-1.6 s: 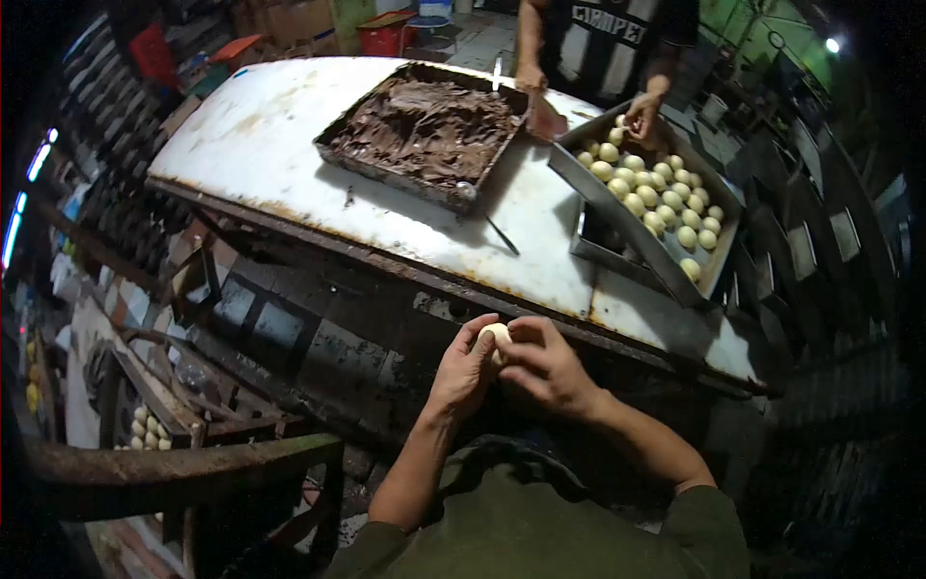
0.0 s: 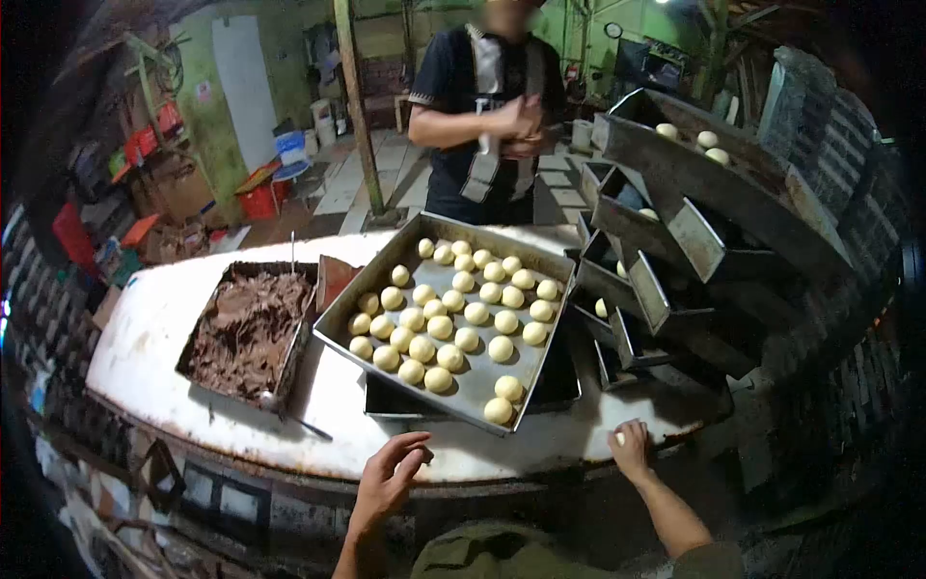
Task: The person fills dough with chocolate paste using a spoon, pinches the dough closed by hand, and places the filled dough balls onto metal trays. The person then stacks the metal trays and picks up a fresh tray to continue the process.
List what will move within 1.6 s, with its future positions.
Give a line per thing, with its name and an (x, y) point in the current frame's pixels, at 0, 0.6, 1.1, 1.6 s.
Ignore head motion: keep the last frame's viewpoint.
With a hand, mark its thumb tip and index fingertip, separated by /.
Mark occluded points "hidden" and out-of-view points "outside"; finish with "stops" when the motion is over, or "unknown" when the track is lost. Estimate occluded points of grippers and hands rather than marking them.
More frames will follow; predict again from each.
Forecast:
filled dough ball: (619, 439) (735, 309) (798, 179) (788, 206)
pair of small dough balls: (503, 400) (503, 400) (491, 412) (425, 471)
left hand: (427, 448)/(430, 432) (507, 397)/(496, 384) (496, 389)/(495, 386) (433, 476)/(416, 448)
right hand: (607, 428)/(614, 429) (671, 456)/(657, 449) (801, 169)/(791, 165) (790, 201)/(780, 184)

